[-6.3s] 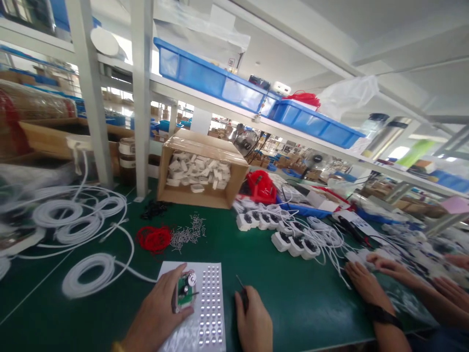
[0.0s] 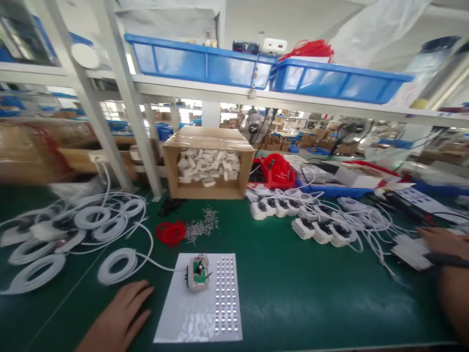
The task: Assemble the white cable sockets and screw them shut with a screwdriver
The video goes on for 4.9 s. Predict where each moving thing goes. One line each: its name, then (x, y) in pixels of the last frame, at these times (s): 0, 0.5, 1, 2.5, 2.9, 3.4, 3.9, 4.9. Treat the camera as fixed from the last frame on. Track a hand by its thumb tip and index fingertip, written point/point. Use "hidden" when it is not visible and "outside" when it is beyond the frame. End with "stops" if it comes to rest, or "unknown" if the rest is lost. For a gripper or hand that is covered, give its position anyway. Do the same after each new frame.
white cable socket with circuit board: (198, 273) (198, 273) (198, 273) hidden (192, 259) (184, 264) (190, 283) (196, 284)
white plastic socket cover: hidden hidden hidden hidden (256, 257) (256, 272) (233, 263) (205, 280)
black metal tweezers: hidden hidden (252, 278) hidden (271, 259) (256, 266) hidden hidden
left hand: (144, 311)/(152, 292) (144, 311)/(154, 290) (162, 298)/(163, 266) unknown

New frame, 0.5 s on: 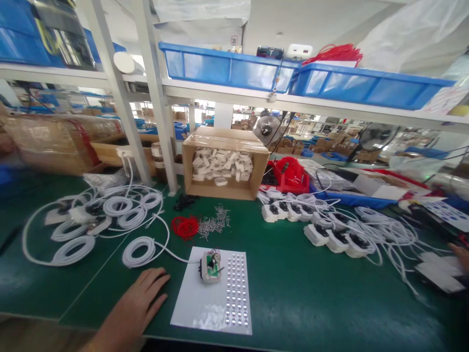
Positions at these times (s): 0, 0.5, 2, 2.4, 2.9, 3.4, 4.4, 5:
white cable socket with circuit board: (210, 267) (210, 267) hidden (206, 254) (200, 257) (206, 275) (210, 277) (199, 266)
white plastic socket cover: hidden hidden hidden (267, 259) (266, 274) (245, 262) (219, 275) (200, 262)
black metal tweezers: hidden (266, 277) hidden (283, 262) (266, 268) hidden hidden (219, 265)
left hand: (161, 297)/(170, 278) (179, 286)/(180, 257) unknown

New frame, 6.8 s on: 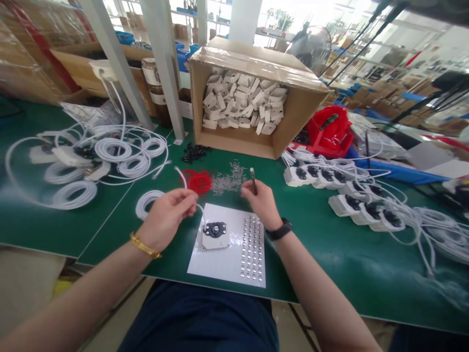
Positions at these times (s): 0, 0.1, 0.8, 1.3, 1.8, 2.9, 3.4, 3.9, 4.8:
white cable socket with circuit board: (215, 234) (215, 234) (215, 234) (212, 244) (217, 235) stops
white plastic socket cover: (215, 242) (215, 242) (215, 242) (212, 252) (217, 243) stops
black metal tweezers: (254, 182) (246, 202) (236, 217) (232, 226) (228, 235) hidden (239, 224) (271, 243) (245, 240)
left hand: (198, 199)/(197, 199) (187, 227)/(188, 221) (202, 225)/(202, 228) (198, 233)/(206, 232) (203, 262)/(204, 232) (196, 248)/(197, 224) unknown
right hand: (241, 192)/(240, 192) (235, 210)/(233, 209) (228, 225)/(223, 226) (235, 238)/(222, 233) (232, 238)/(222, 234) (233, 193)/(230, 197) (218, 237)/(219, 241) (253, 246)/(252, 241) (231, 244)/(235, 239)

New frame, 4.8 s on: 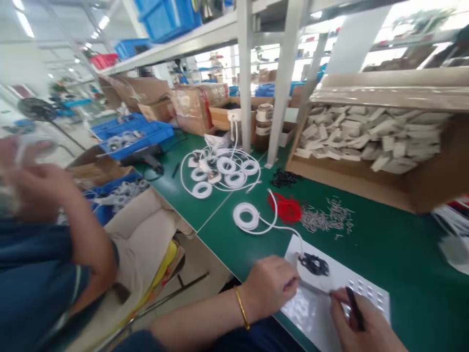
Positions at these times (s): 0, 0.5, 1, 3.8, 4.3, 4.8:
white cable socket with circuit board: (214, 178) (214, 178) (214, 178) (291, 157) (338, 265) (284, 271)
black metal tweezers: (354, 308) (342, 290) (332, 275) (305, 215) (421, 297) (311, 284)
left hand: (295, 282)/(298, 286) (306, 284)/(292, 268) (244, 214)/(238, 210) outside unknown

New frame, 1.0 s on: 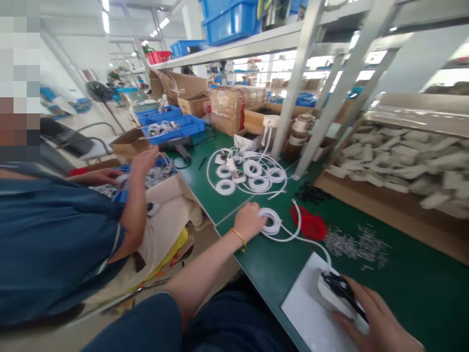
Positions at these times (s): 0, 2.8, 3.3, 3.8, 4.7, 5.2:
white cable socket with circuit board: (239, 177) (338, 173) (369, 296) (299, 286) (312, 304) (317, 313)
black metal tweezers: (355, 305) (341, 233) outside (332, 305) (369, 314) (347, 242)
left hand: (267, 219)/(260, 213) outside unknown
right hand: (340, 308)/(341, 285) (370, 218)/(320, 216) (428, 350)/(401, 290) (327, 322)/(338, 282) (335, 308)/(343, 304) (349, 309)/(334, 300)

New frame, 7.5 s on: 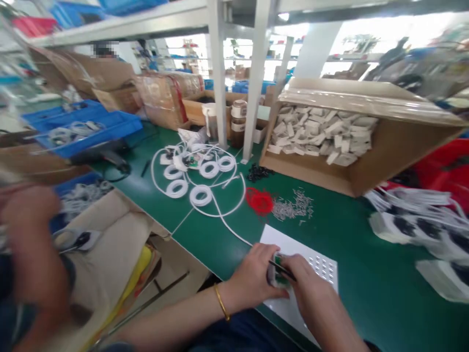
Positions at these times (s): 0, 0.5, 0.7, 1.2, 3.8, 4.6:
white cable socket with circuit board: (278, 273) (283, 270) (279, 266) (281, 265) (279, 254) (279, 258)
black metal tweezers: (282, 270) (302, 219) (309, 201) (297, 169) (447, 259) (306, 251)
left hand: (291, 303)/(282, 254) (290, 302)/(283, 251) (284, 293)/(287, 252) (278, 285)/(279, 243) (285, 261)/(275, 230) (286, 282)/(285, 244)

